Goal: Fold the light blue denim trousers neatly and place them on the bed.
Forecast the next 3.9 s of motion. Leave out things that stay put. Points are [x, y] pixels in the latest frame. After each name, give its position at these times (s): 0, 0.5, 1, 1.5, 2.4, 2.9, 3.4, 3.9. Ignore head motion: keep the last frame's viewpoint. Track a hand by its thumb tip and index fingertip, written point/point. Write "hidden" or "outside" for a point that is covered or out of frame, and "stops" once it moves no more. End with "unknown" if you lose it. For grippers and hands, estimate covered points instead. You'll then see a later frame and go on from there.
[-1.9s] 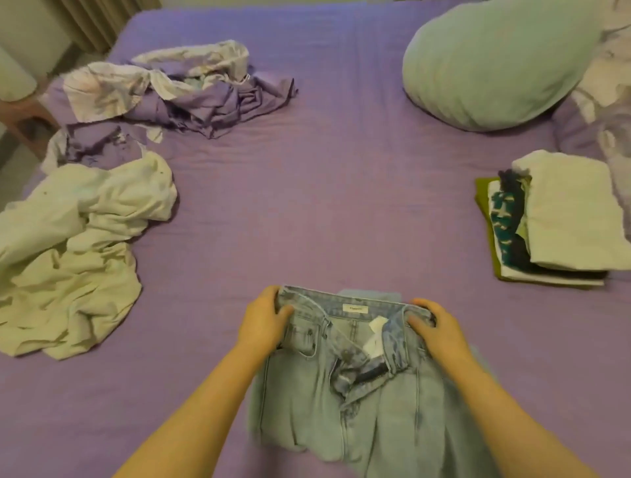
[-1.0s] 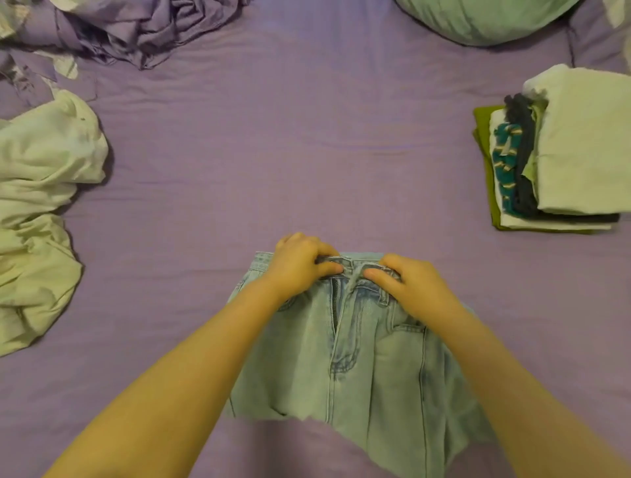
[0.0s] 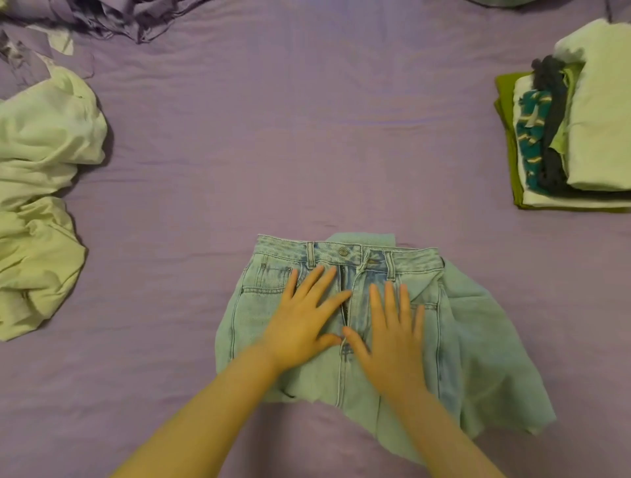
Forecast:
light blue denim trousers: [360, 360] [360, 356] [362, 353] [358, 342] [356, 341] stops
left hand: [347, 337]/[348, 285] [351, 330]/[356, 324] [341, 321]/[340, 327] [343, 297]/[343, 299] [344, 295]/[345, 296] [347, 296]/[348, 295] [344, 281]/[344, 287] [345, 252]/[344, 250]
right hand: [349, 322]/[376, 286] [365, 343]/[381, 305] [336, 340]/[372, 299] [332, 328]/[375, 284] [345, 315]/[360, 287] [340, 317]/[361, 288] [339, 317]/[361, 294] [339, 296]/[353, 271]

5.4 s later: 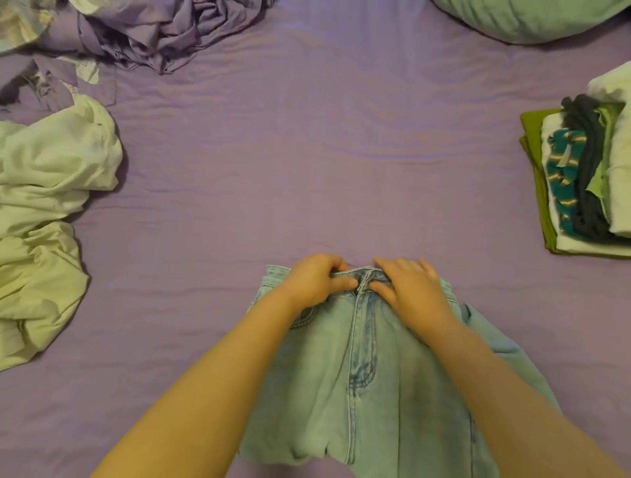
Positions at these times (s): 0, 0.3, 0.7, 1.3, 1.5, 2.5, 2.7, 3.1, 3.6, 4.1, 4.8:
light blue denim trousers: [375, 389] [378, 406] outside hidden hidden hidden hidden hidden hidden hidden hidden
left hand: [357, 280]/[349, 280] [358, 279]/[349, 298] [448, 299]/[434, 332] unknown
right hand: [370, 277]/[373, 252] [384, 290]/[379, 283] [453, 333]/[434, 320] unknown

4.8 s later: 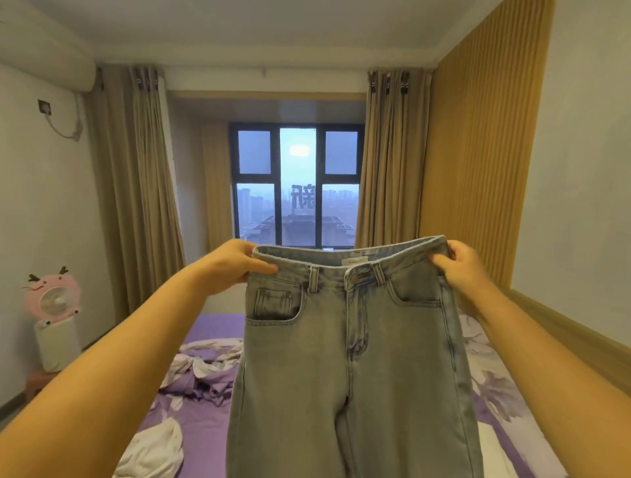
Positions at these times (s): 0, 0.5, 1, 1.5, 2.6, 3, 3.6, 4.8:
light blue denim trousers: [353, 379] [326, 312] [318, 368] [308, 402] [299, 402] [294, 370] [304, 353] [262, 453]
left hand: [274, 269]/[272, 268] [254, 152]/[239, 154] [251, 256]/[241, 271] [271, 328]/[268, 328] [283, 320]/[293, 309] [263, 259]/[272, 265] [272, 247]/[253, 231] [283, 356]/[243, 350]
right hand: [429, 251]/[425, 248] [422, 161]/[421, 168] [386, 253]/[381, 259] [359, 314]/[363, 316] [326, 345]/[352, 302] [319, 313]/[320, 293] [318, 322]/[322, 306] [310, 441]/[307, 435]

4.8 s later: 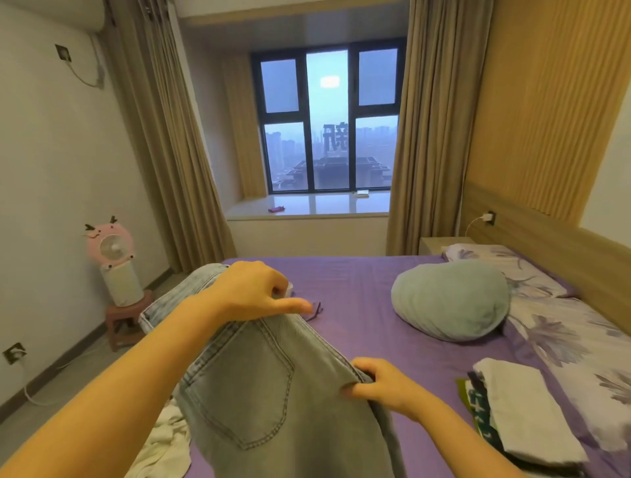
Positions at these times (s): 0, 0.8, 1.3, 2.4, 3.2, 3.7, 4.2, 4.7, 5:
light blue denim trousers: [291, 399] [281, 405] [285, 383] [313, 367] outside outside outside outside outside
left hand: [308, 305]/[266, 297] [276, 290]/[233, 287] [300, 287]/[254, 280] [286, 261]/[232, 260] [302, 445]/[259, 460] outside outside outside outside
right hand: [342, 387]/[338, 381] [360, 371]/[354, 366] [358, 365]/[352, 349] [375, 297]/[364, 302] [387, 437]/[386, 453] outside outside outside outside

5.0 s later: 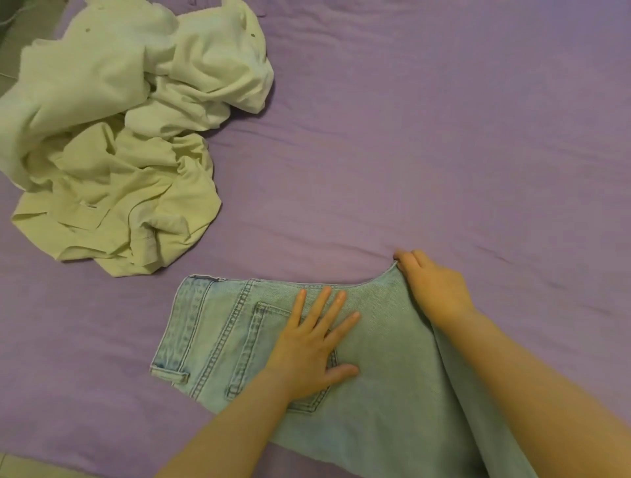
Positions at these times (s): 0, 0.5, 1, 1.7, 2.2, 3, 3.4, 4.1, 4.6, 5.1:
light blue denim trousers: [389, 379] [419, 401] [448, 418] [470, 404] [462, 396] [549, 426] [532, 435] outside [495, 414] [456, 390]
left hand: [355, 363]/[353, 308] [411, 387]/[405, 327] [521, 393]/[512, 343] [560, 389]/[569, 359] [630, 372]/outside outside outside outside [449, 369]/[428, 309] [460, 388]/[438, 343]
right hand: [404, 275]/[396, 254] [434, 361]/[422, 322] [567, 461]/[568, 424] outside/[616, 345] outside outside outside outside [431, 444]/[440, 379] [491, 447]/[481, 395]

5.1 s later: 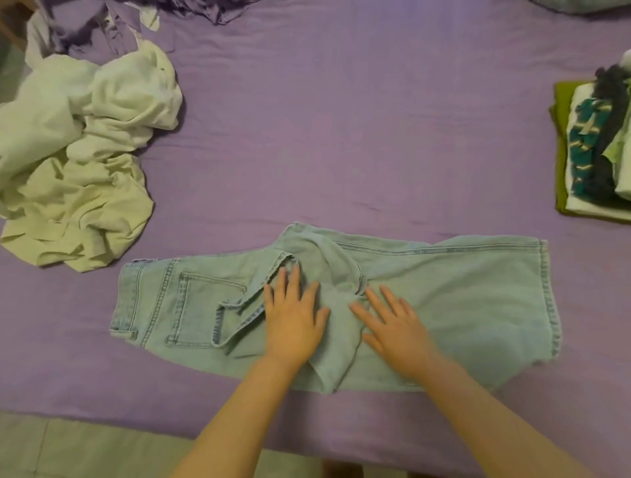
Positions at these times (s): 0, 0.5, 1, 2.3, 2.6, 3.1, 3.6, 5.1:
light blue denim trousers: [335, 310] [340, 309] [372, 322] [342, 314] [343, 307] [336, 316] [330, 324] [376, 323]
left hand: [327, 304]/[316, 277] [489, 380]/[485, 346] [537, 389]/[519, 349] [387, 331]/[397, 308] [321, 293]/[327, 264] [242, 278]/[189, 263] [280, 274]/[291, 262] [552, 298]/[595, 276]
right hand: [370, 350]/[362, 314] [520, 343]/[537, 311] [564, 342]/[560, 309] [409, 319]/[401, 276] [377, 307]/[377, 268] [359, 300]/[357, 271] [317, 275]/[339, 225] [568, 401]/[554, 373]

